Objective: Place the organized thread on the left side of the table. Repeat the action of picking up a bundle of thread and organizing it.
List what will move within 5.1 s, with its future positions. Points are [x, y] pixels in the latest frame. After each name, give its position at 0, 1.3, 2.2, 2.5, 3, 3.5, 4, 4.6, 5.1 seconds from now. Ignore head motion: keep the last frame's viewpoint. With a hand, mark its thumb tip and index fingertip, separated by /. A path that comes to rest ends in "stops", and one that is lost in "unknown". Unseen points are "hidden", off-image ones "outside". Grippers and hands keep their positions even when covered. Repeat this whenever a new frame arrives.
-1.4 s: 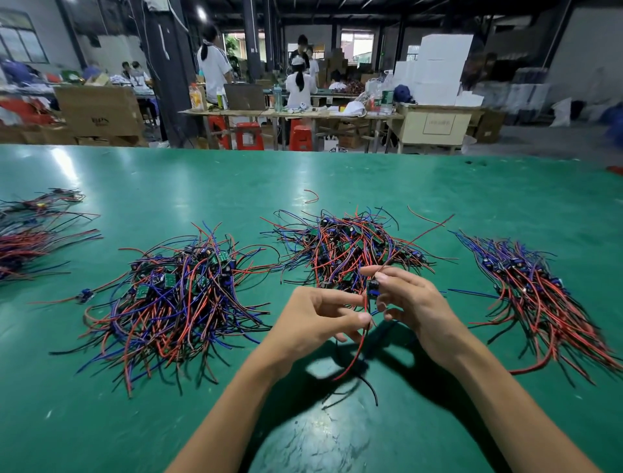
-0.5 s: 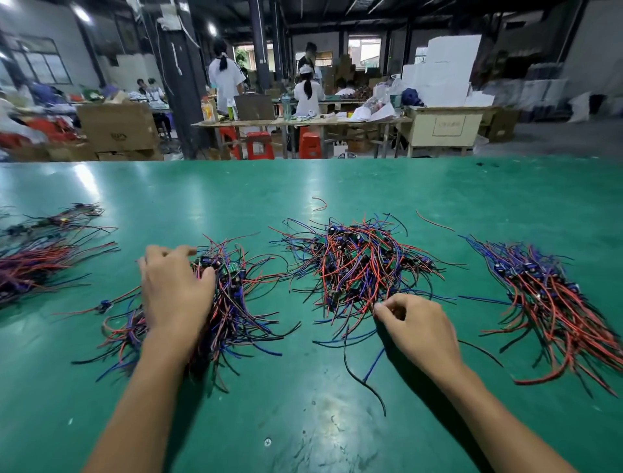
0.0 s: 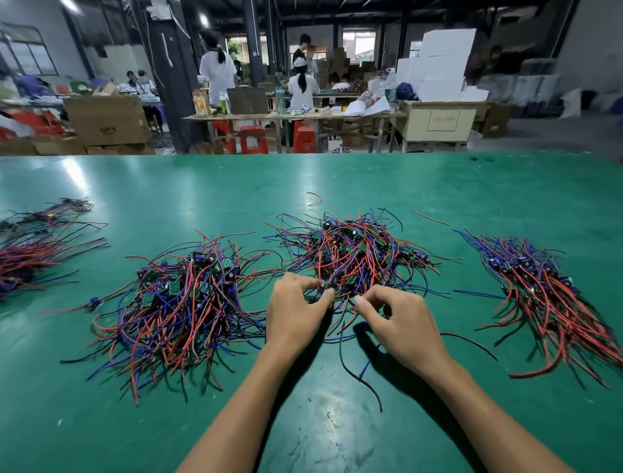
small circuit board with colored wires: [333, 291] [363, 297] [301, 275] [303, 302] [327, 303] [356, 304] [357, 278] hidden hidden
left hand: [333, 285]/[321, 280] [374, 309]/[364, 286] [295, 257]/[307, 266] [298, 266]/[329, 275] [328, 291]/[339, 286] [350, 306]/[368, 318] [360, 286]/[362, 291] [264, 262]/[255, 246] [257, 272]/[243, 265]
right hand: [357, 295]/[365, 311] [371, 279]/[362, 280] [367, 290]/[370, 296] [319, 340]/[327, 344] [360, 280]/[343, 315] [359, 279]/[343, 282] [380, 260]/[365, 260] [376, 266]/[352, 276] [370, 293]/[378, 276]

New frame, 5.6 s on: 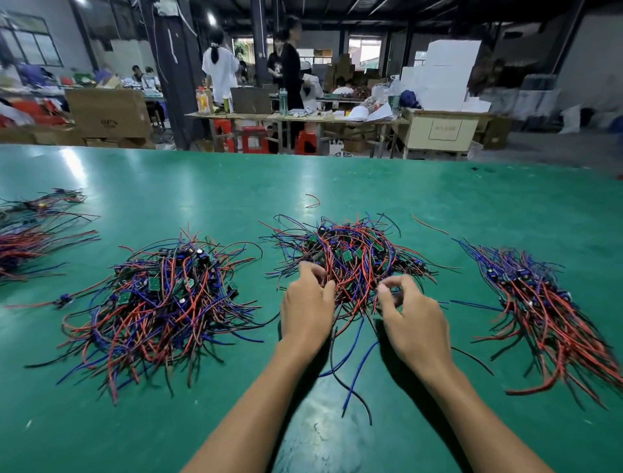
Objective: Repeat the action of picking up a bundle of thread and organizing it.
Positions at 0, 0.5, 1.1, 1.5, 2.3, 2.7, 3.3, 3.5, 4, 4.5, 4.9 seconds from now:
small circuit board with colored wires: hidden [357, 292] [383, 301] [373, 306] [388, 311] [386, 295] [349, 290] [316, 253] hidden hidden hidden
small circuit board with colored wires: hidden hidden hidden hidden hidden hidden hidden [345, 307] [345, 299] [357, 292] [345, 286]
left hand: [330, 275]/[322, 271] [351, 280]/[348, 282] [379, 287]/[370, 310] [369, 293]/[368, 291] [390, 319]/[385, 322] [369, 289]/[363, 336] [355, 263]/[370, 275] [318, 239]/[331, 250] [212, 272]/[186, 254] [358, 273]/[367, 286] [348, 271]/[353, 277]
right hand: [382, 284]/[382, 286] [366, 288]/[357, 292] [386, 282]/[377, 296] [376, 306]/[387, 322] [384, 277]/[375, 298] [396, 281]/[381, 302] [357, 307]/[362, 327] [358, 300]/[360, 311] [348, 302]/[352, 297] [361, 293]/[358, 271] [348, 309]/[358, 268]

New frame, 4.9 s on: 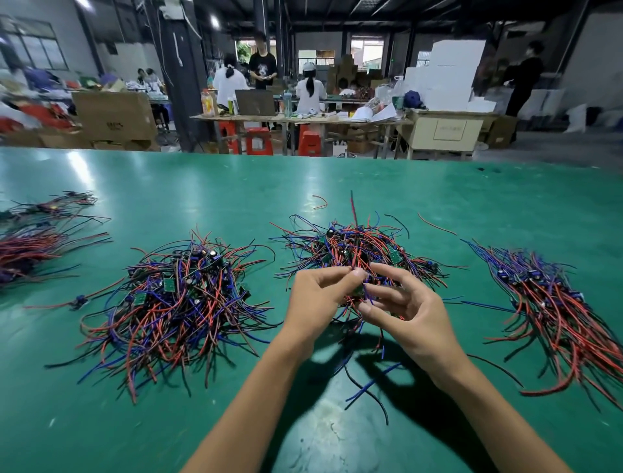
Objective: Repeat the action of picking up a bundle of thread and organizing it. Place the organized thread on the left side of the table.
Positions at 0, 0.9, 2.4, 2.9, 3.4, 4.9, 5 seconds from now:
small circuit board with colored wires: hidden hidden [398, 252] [357, 285] [346, 292] hidden hidden
left hand: [361, 271]/[366, 278] [272, 251]/[277, 238] [303, 266]/[310, 259] [352, 273]/[365, 280] [339, 274]/[362, 277] [352, 290]/[362, 286] [362, 298]/[371, 293]
right hand: [362, 309]/[370, 268] [391, 305]/[389, 297] [384, 245]/[392, 242] [375, 285]/[385, 261] [395, 280]/[392, 269] [410, 293]/[409, 273] [412, 288]/[418, 267]

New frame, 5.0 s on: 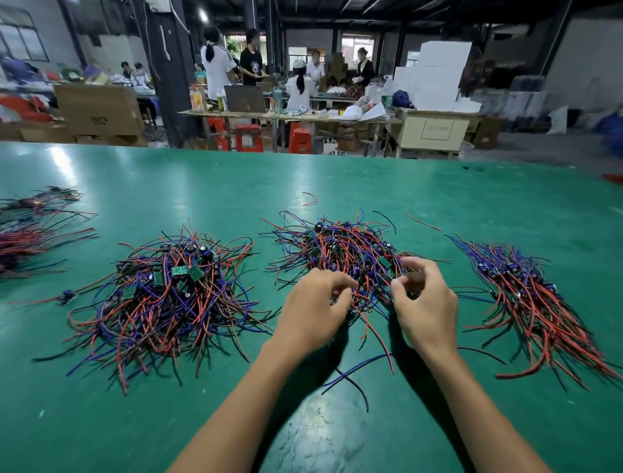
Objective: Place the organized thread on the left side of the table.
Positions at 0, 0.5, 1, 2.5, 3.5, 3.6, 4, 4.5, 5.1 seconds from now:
small circuit board with colored wires: hidden [337, 281] [250, 243] hidden hidden hidden hidden hidden hidden
small circuit board with colored wires: hidden hidden hidden hidden [346, 289] [339, 281] [348, 285] [335, 266] [300, 235]
left hand: [349, 289]/[357, 284] [340, 267]/[355, 269] [253, 230]/[254, 225] [200, 239]/[189, 247] [348, 274]/[360, 277] [342, 276]/[349, 274] [344, 294]/[353, 287] [331, 272]/[343, 263] [294, 243]/[304, 230]
right hand: [396, 279]/[402, 260] [346, 290]/[358, 272] [386, 291]/[393, 274] [379, 302]/[381, 288] [343, 301]/[351, 270] [335, 309]/[343, 276] [365, 267]/[351, 297] [360, 271]/[362, 306] [371, 265]/[365, 270]

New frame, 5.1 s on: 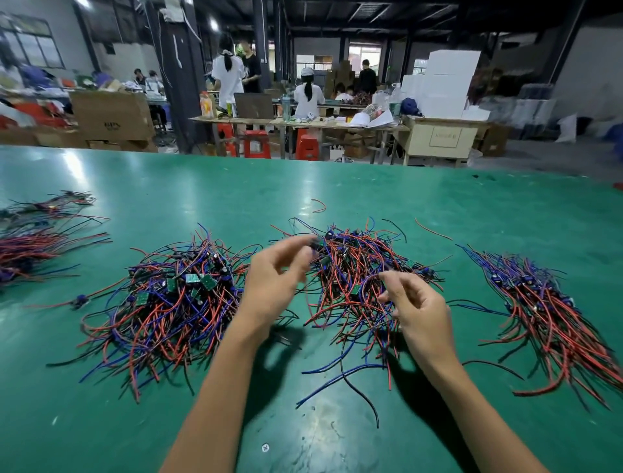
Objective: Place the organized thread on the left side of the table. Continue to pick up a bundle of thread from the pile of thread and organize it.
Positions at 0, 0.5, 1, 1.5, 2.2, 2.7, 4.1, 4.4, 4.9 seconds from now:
small circuit board with colored wires: hidden [371, 286] [356, 293] [380, 279] [305, 228] hidden hidden hidden hidden
small circuit board with colored wires: hidden hidden hidden hidden hidden hidden [322, 279] [214, 248] hidden
left hand: [308, 252]/[318, 240] [260, 246]/[260, 236] [341, 274]/[353, 275] [334, 258]/[346, 259] [297, 233]/[310, 244] [263, 254]/[245, 238] [319, 247]/[335, 253] [210, 229]/[202, 226] [267, 265]/[251, 239]
right hand: [385, 276]/[379, 281] [372, 286]/[373, 290] [367, 292]/[369, 302] [392, 270]/[359, 290] [363, 292]/[364, 289] [349, 313]/[364, 318] [350, 305]/[340, 312] [365, 313]/[366, 300] [362, 301]/[364, 309]

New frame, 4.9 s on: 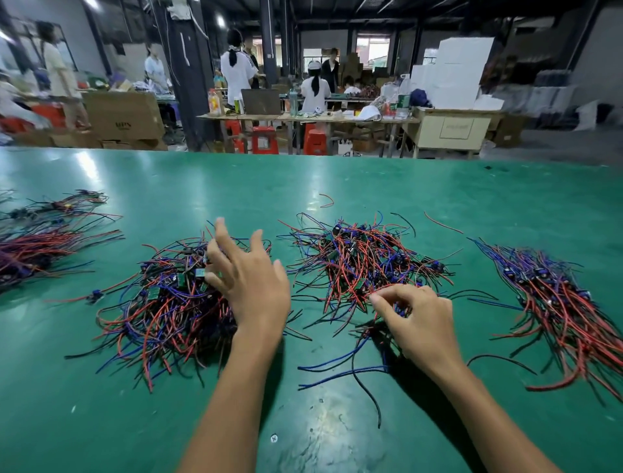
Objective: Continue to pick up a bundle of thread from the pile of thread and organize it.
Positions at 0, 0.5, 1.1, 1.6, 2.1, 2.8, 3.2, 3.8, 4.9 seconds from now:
small circuit board with colored wires: [375, 297] [393, 286] hidden hidden hidden hidden hidden hidden hidden
small circuit board with colored wires: hidden hidden [368, 340] [383, 333] [368, 290] [368, 313] [346, 309] hidden hidden
left hand: [275, 259]/[259, 234] [385, 291]/[392, 291] [230, 255]/[223, 237] [385, 316]/[363, 325] [361, 292]/[360, 314] [377, 312]/[361, 320] [361, 287]/[369, 301] [230, 264]/[228, 258] [210, 281]/[203, 223]
right hand: [370, 295]/[372, 303] [396, 272]/[387, 273] [344, 330]/[347, 329] [353, 347]/[366, 341] [406, 270]/[381, 280] [412, 313]/[393, 308] [396, 309]/[383, 304] [367, 324]/[374, 318] [386, 289]/[384, 277]

